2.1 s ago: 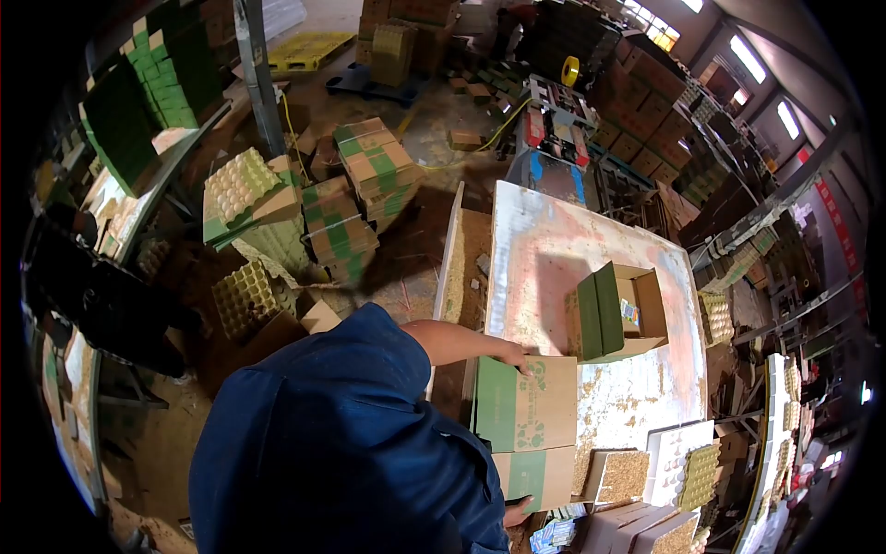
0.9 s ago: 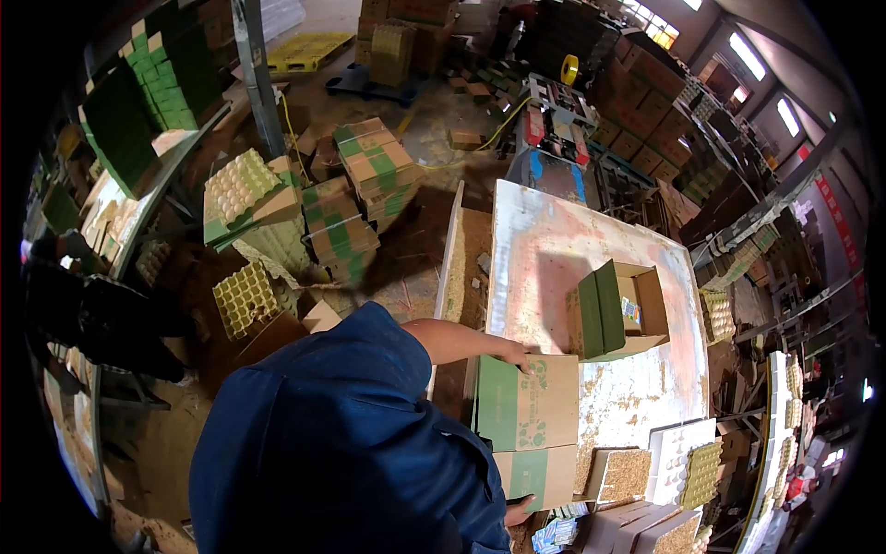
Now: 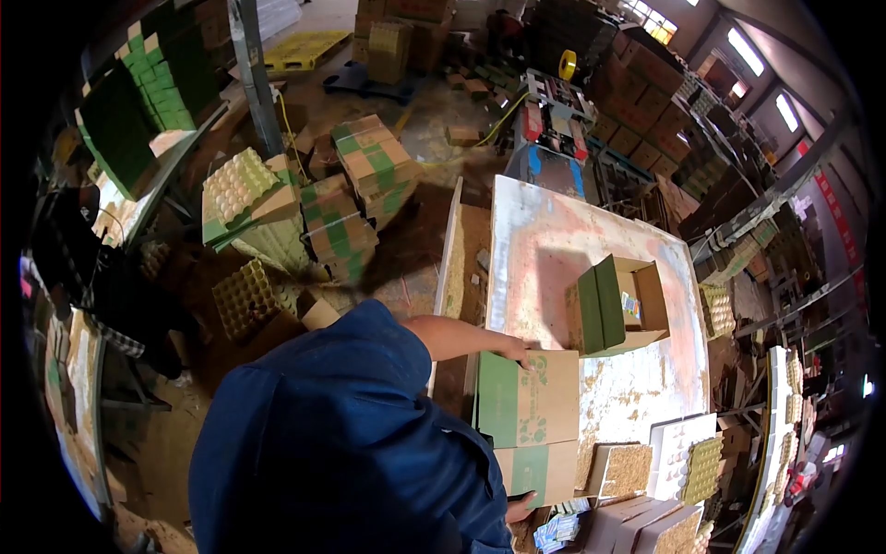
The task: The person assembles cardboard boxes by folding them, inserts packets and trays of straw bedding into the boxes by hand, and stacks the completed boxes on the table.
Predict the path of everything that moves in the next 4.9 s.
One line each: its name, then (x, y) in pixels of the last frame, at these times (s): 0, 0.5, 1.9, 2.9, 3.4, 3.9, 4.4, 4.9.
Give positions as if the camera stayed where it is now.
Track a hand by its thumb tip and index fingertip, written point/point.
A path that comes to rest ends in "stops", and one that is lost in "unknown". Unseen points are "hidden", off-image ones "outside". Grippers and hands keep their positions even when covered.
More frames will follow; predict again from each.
green and brown cardboard box: (529, 422) (529, 422) (551, 441) (552, 446) (544, 435) (561, 432) (521, 426) (545, 433)
left hand: (529, 373)/(537, 362) (531, 371)/(542, 345) (580, 370)/(585, 368) (572, 399)/(572, 398) (562, 392)/(581, 397) (590, 362)/(585, 350) (531, 373)/(551, 359) (565, 358)/(568, 347)
right hand: (534, 494)/(534, 495) (531, 495)/(542, 504) (595, 549)/(598, 545) (585, 541)/(595, 541) (597, 540)/(597, 534) (608, 529)/(608, 528) (538, 502)/(552, 506) (566, 522)/(588, 527)

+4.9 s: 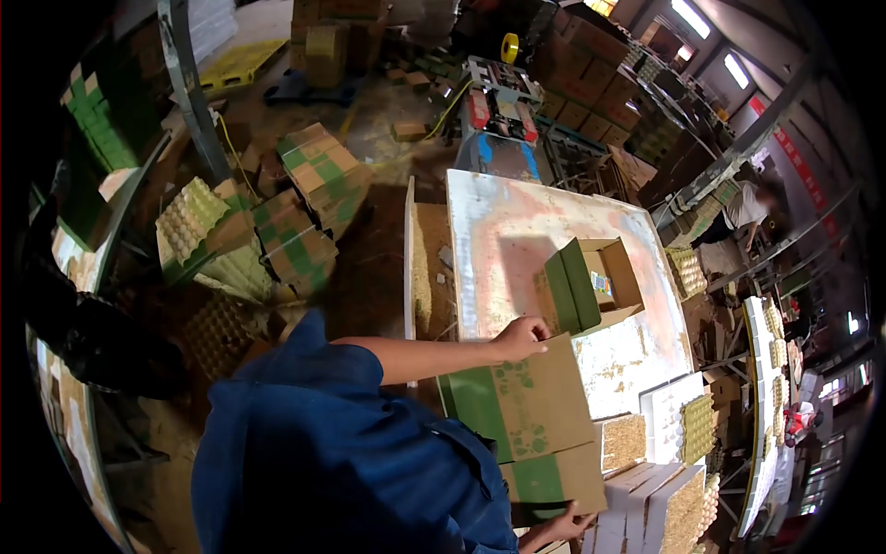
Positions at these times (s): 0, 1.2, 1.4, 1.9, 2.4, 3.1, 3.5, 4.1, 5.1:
green and brown cardboard box: (537, 425) (527, 442) (529, 439) (551, 445) (563, 443) (563, 443) (562, 448) (563, 434) (581, 440)
left hand: (544, 350)/(546, 338) (543, 392)/(547, 393) (543, 396)/(546, 396) (566, 384)/(586, 384) (585, 378)/(620, 368) (576, 417)/(603, 407) (521, 430)/(542, 428) (543, 421)/(584, 368) (607, 390)/(618, 387)
right hand: (575, 504)/(597, 505) (581, 523)/(603, 525) (575, 522)/(600, 524) (583, 533)/(610, 517) (577, 499)/(604, 480) (614, 470)/(623, 478) (577, 465)/(591, 461) (621, 475)/(627, 463) (588, 513)/(587, 508)

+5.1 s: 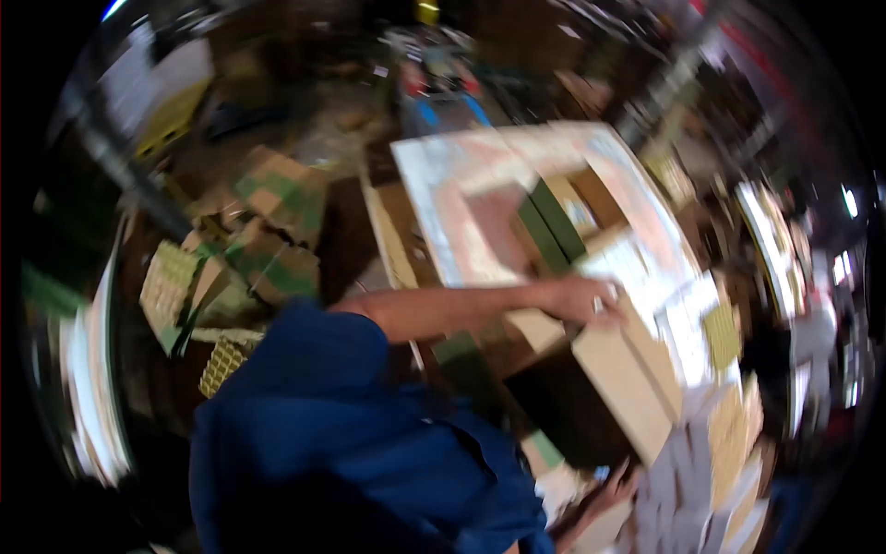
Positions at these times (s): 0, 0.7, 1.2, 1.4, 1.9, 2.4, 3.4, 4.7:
green and brown cardboard box: (595, 388) (567, 403) (550, 402) (554, 399) (567, 390) (567, 390) (572, 392) (562, 389)
white foam tray of straw bedding: (647, 370) (647, 370) (647, 370) (647, 370) (647, 370) (644, 360) (675, 362) (596, 407)
left hand: (608, 331)/(620, 323) (568, 310)/(555, 334) (547, 363)/(559, 331) (547, 361)/(555, 326) (550, 366)/(552, 344) (544, 365)/(554, 336) (549, 363)/(566, 329) (568, 338)/(567, 335)
right hand: (623, 460)/(622, 454) (624, 445)/(634, 439) (644, 403)/(628, 410) (648, 394)/(646, 398) (635, 398)/(635, 404) (632, 379)/(626, 378) (672, 406)/(659, 400) (645, 449)/(637, 434)

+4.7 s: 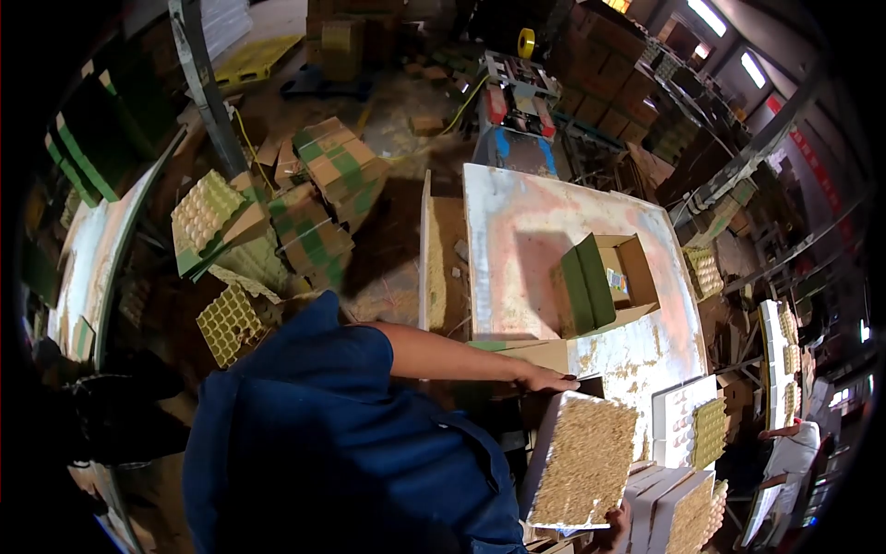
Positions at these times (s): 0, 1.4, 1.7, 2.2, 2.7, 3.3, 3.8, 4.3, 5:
green and brown cardboard box: (554, 436) (560, 447) (554, 440) (550, 449) (550, 449) (550, 449) (550, 449) (554, 443) (559, 455)
white foam tray of straw bedding: (581, 461) (556, 448) (545, 443) (543, 453) (536, 446) (536, 446) (536, 446) hidden hidden
brown cardboard sheet: outside outside outside outside outside outside outside (544, 438) (535, 448)
left hand: (577, 389)/(574, 388) (579, 397)/(580, 391) (572, 421)/(605, 402) (516, 467)/(563, 474) (510, 463)/(558, 473) (549, 461)/(556, 460) (563, 407)/(588, 383) (565, 398)/(581, 384) (522, 448)/(552, 461)
right hand: (616, 510)/(611, 496) (598, 475)/(594, 463) (588, 468)/(587, 464) (569, 545)/(579, 549) outside outside outside (593, 449)/(597, 445) (559, 528)/(569, 533)

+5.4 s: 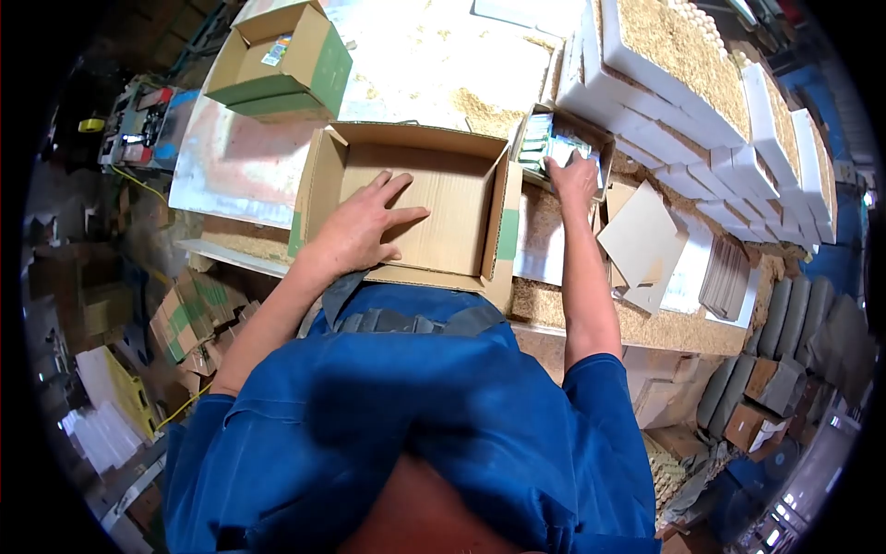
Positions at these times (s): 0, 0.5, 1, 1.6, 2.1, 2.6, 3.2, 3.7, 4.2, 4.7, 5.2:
green and brown cardboard box: (411, 208) (411, 208) (411, 208) (411, 208) (411, 208) (392, 211) (409, 197) (439, 124) (327, 13) (266, 44) (255, 45)
brown cardboard sheet: (415, 216) (415, 216) (415, 216) (415, 216) (415, 216) (415, 216) (396, 210) (447, 130) (316, 12) (261, 38) (253, 47)
small colourful printed packet: hidden hidden hidden (597, 178) (531, 141) (370, 206) (376, 205) (414, 115) (292, 13) (245, 48) (246, 56)
stack of packed green and brown boxes: (280, 62) (280, 62) (280, 62) (280, 62) (280, 62) (280, 62) (280, 62) (280, 62) (278, 80) (287, 93) (274, 103)
left hand: (392, 251)/(425, 209) (394, 249)/(423, 208) (394, 248)/(424, 208) (396, 248)/(423, 208) (387, 236)/(402, 196) (313, 190)/(328, 165) (353, 216)/(355, 181) (260, 123)/(251, 100) (229, 72)/(240, 78) (221, 74)/(233, 72) (222, 63)/(241, 68)
right hand: (550, 162)/(575, 155) (567, 160)/(568, 159) (580, 173)/(600, 151) (604, 164)/(609, 163) (551, 150)/(555, 148) (546, 188)/(544, 174) (461, 221)/(480, 198) (486, 135)/(474, 131) (366, 8)/(348, 15) (297, 35)/(308, 48) (278, 49)/(295, 62)

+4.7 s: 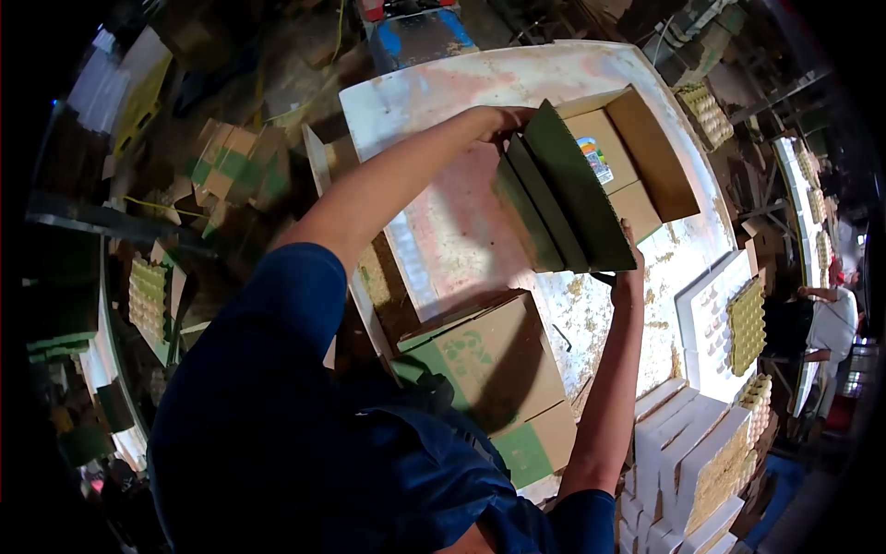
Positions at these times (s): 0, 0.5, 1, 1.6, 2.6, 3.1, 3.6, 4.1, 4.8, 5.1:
green and brown cardboard box: (491, 388) (491, 388) (491, 388) (491, 388) (503, 463) (483, 506) (463, 499) (482, 527) (499, 499) (504, 500)
brown cardboard sheet: (609, 173) (598, 175) (595, 197) (593, 185) hidden hidden hidden hidden hidden hidden
small colourful printed packet: (594, 161) (588, 174) (582, 197) (580, 184) hidden hidden hidden hidden hidden hidden
stack of packed green and brown boxes: (547, 215) (534, 213) (528, 224) stops
left hand: (543, 124)/(544, 128) (561, 125)/(552, 135) (561, 141)/(555, 148) (480, 301)/(485, 276) (456, 421)/(459, 395) (445, 451)/(449, 436) (441, 482)/(456, 469) (450, 500)/(466, 492) (495, 500)/(518, 456) (443, 509)/(470, 468)
right hand: (625, 223)/(609, 229) (611, 225)/(590, 224) (599, 254)/(581, 248) (574, 442)/(580, 439) (598, 491)/(611, 481) (612, 529)/(622, 513) (620, 521)/(624, 505) (619, 521)/(624, 506) (601, 487)/(609, 470) (570, 470)/(585, 456)

